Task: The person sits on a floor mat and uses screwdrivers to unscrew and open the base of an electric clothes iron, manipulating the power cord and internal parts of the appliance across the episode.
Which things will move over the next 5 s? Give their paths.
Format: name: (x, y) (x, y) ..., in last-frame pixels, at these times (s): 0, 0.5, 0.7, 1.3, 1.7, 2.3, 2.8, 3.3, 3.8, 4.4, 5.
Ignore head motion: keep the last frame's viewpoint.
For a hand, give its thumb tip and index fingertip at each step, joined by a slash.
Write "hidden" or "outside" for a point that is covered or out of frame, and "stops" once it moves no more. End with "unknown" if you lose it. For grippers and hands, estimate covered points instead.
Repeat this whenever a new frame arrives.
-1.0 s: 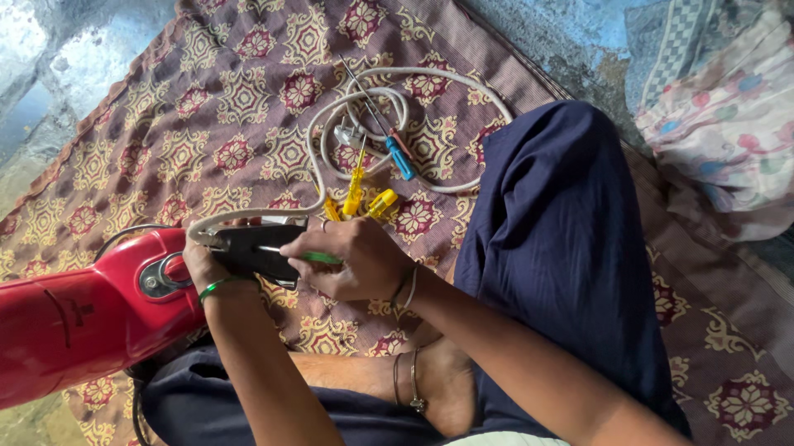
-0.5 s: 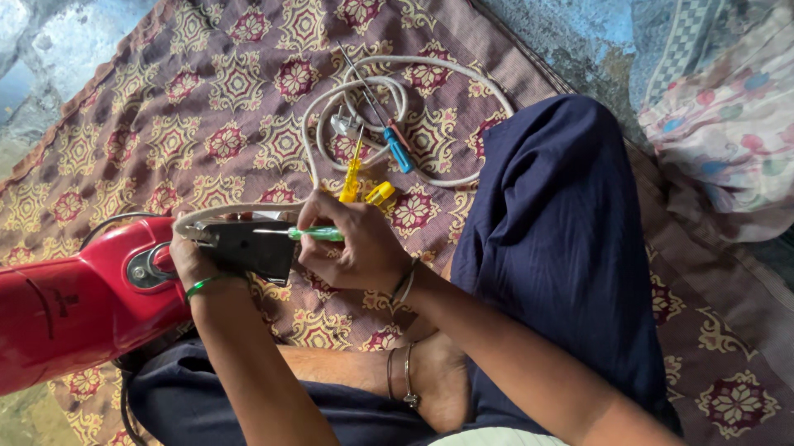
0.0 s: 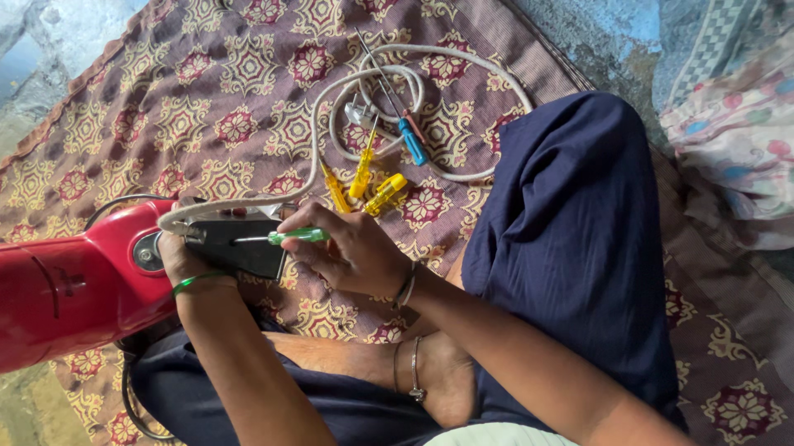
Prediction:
black electric clothes iron with cord: (236, 245) (234, 237) (233, 236) (242, 236) (246, 236) (244, 228) (251, 224) (250, 226) (245, 225) stops
green-handled screwdriver: (285, 237) (251, 259) (256, 260) (260, 249) (269, 249) (281, 248) (283, 251) (290, 230) (286, 233) (294, 247) (325, 201)
left hand: (175, 206)/(200, 202) (172, 199)/(197, 200) (170, 200)/(195, 198) (179, 196)/(207, 196) (185, 188)/(218, 190) (198, 175)/(228, 187) (204, 173)/(244, 180) (208, 170)/(244, 182) (199, 173)/(236, 179) (201, 169)/(232, 177) (194, 170)/(223, 181)
right hand: (290, 249)/(287, 227) (261, 294)/(259, 268) (267, 293)/(265, 269) (267, 281)/(267, 258) (269, 271)/(281, 248) (268, 259)/(275, 233) (271, 260)/(278, 234) (287, 247)/(287, 218) (284, 248)/(298, 226) (279, 249)/(301, 234) (305, 195)/(323, 213)

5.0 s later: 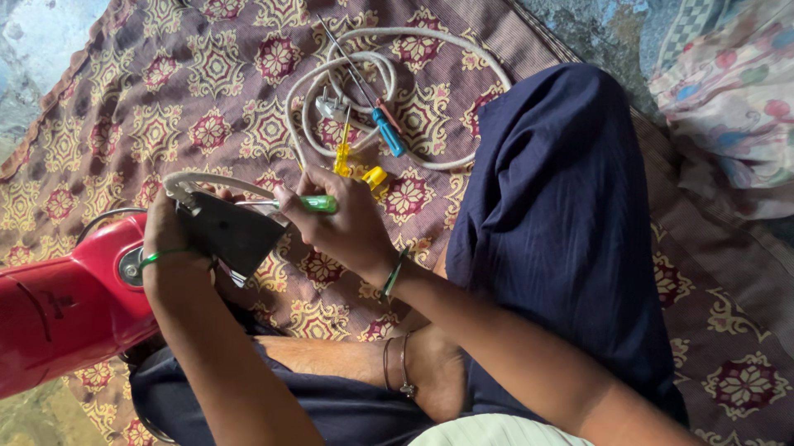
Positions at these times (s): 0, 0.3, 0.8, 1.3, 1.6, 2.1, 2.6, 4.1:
black electric clothes iron with cord: (228, 230) (217, 233) (208, 238) (214, 240) (208, 239) (214, 238) (239, 230) (256, 232)
green-handled screwdriver: (298, 203) (278, 220) (272, 214) (274, 205) (241, 246) (236, 248) (268, 246) hidden
left hand: (174, 178)/(205, 186) (167, 181)/(198, 188) (155, 188)/(193, 191) (156, 191)/(193, 193) (152, 188)/(187, 192) (157, 188)/(194, 192) (185, 174)/(223, 181) (239, 212)/(246, 211)
right hand: (275, 199)/(298, 214) (262, 229)/(286, 221) (259, 229)/(275, 215) (269, 221)/(272, 200) (251, 270)/(241, 240) (267, 281)/(242, 253) (272, 267)/(262, 232) (340, 256)/(328, 237)

